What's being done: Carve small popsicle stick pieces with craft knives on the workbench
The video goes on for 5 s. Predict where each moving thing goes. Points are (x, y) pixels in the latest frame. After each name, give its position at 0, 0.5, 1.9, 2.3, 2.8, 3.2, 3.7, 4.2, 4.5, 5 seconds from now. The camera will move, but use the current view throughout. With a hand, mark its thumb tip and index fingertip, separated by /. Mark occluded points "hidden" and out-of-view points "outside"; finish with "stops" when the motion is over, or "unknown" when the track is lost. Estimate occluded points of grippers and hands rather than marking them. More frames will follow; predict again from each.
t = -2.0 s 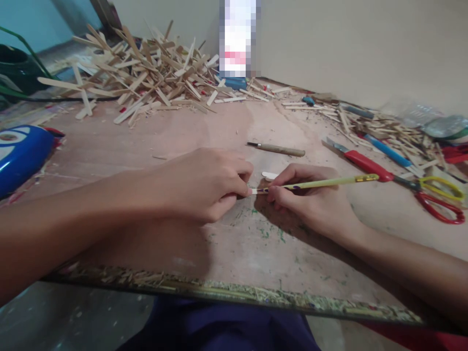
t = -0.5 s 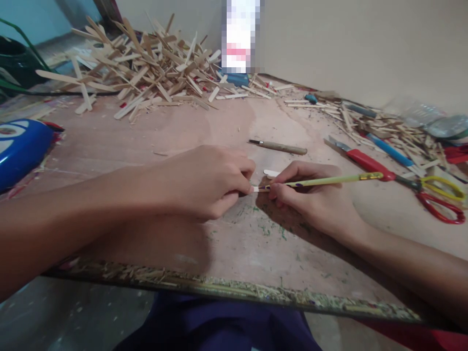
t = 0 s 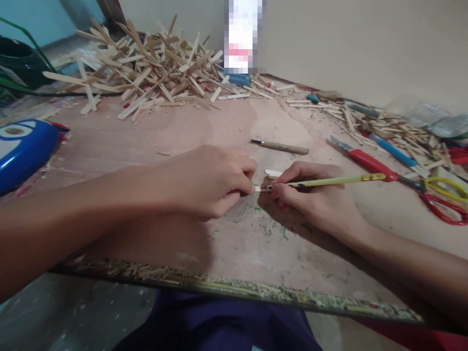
left hand: (239, 189)/(239, 203) (239, 190)/(238, 204) (240, 189)/(240, 203) (239, 189)/(241, 203) (240, 190)/(241, 204) (240, 190)/(240, 203) (240, 189)/(239, 203) (239, 190)/(239, 203) (241, 196)/(239, 205) (239, 199)/(236, 204)
right hand: (271, 187)/(279, 194) (273, 188)/(279, 194) (275, 186)/(286, 195) (278, 187)/(286, 193) (279, 186)/(288, 192) (273, 188)/(278, 193) (274, 188)/(278, 196) (273, 188)/(278, 195) (274, 190)/(287, 198) (278, 187)/(288, 194)

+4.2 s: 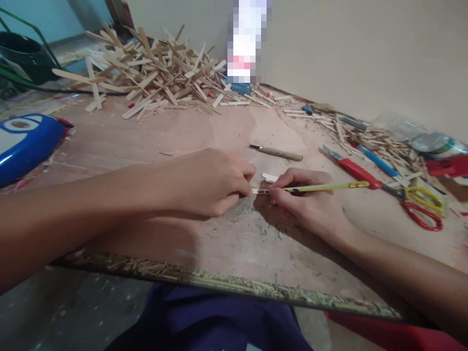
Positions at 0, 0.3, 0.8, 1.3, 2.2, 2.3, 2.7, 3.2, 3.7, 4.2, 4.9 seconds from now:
left hand: (239, 190)/(237, 203) (240, 197)/(237, 205) (238, 199)/(234, 204) (239, 200)/(235, 204) (238, 193)/(239, 204) stops

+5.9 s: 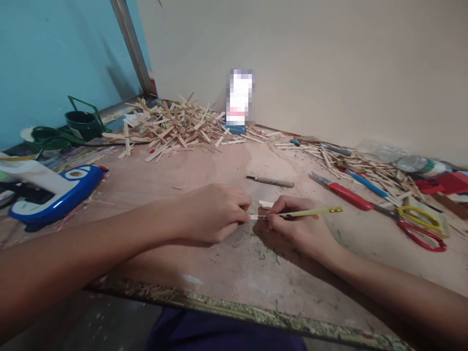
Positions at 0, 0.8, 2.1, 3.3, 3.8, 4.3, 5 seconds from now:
yellow-green craft knife: (303, 213) (303, 214) (303, 214) (304, 212) (304, 212) (304, 211) (311, 207)
right hand: (271, 218)/(273, 226) (269, 218)/(274, 226) (268, 217)/(275, 226) (268, 217)/(274, 223) (270, 217)/(274, 224) (271, 217)/(275, 224) (280, 210)/(284, 216)

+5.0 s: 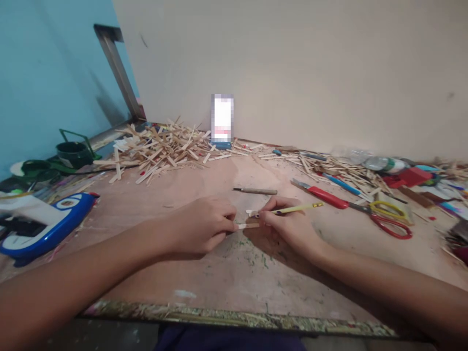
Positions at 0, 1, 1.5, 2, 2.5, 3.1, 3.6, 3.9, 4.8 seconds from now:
yellow-green craft knife: (290, 210) (312, 211) (310, 222) (304, 225) (300, 223) stops
small popsicle stick piece: (248, 225) (271, 223) (264, 235) (255, 230) (251, 232) (255, 231) stops
left hand: (227, 230)/(231, 239) (268, 241)/(266, 240) (247, 233)/(249, 242) (244, 227)/(244, 237) (246, 224)/(250, 232) (245, 231)/(248, 240) stops
right hand: (264, 216)/(268, 220) (282, 216)/(286, 219) (277, 224)/(281, 230) (270, 230)/(274, 235) (265, 229)/(271, 236) stops

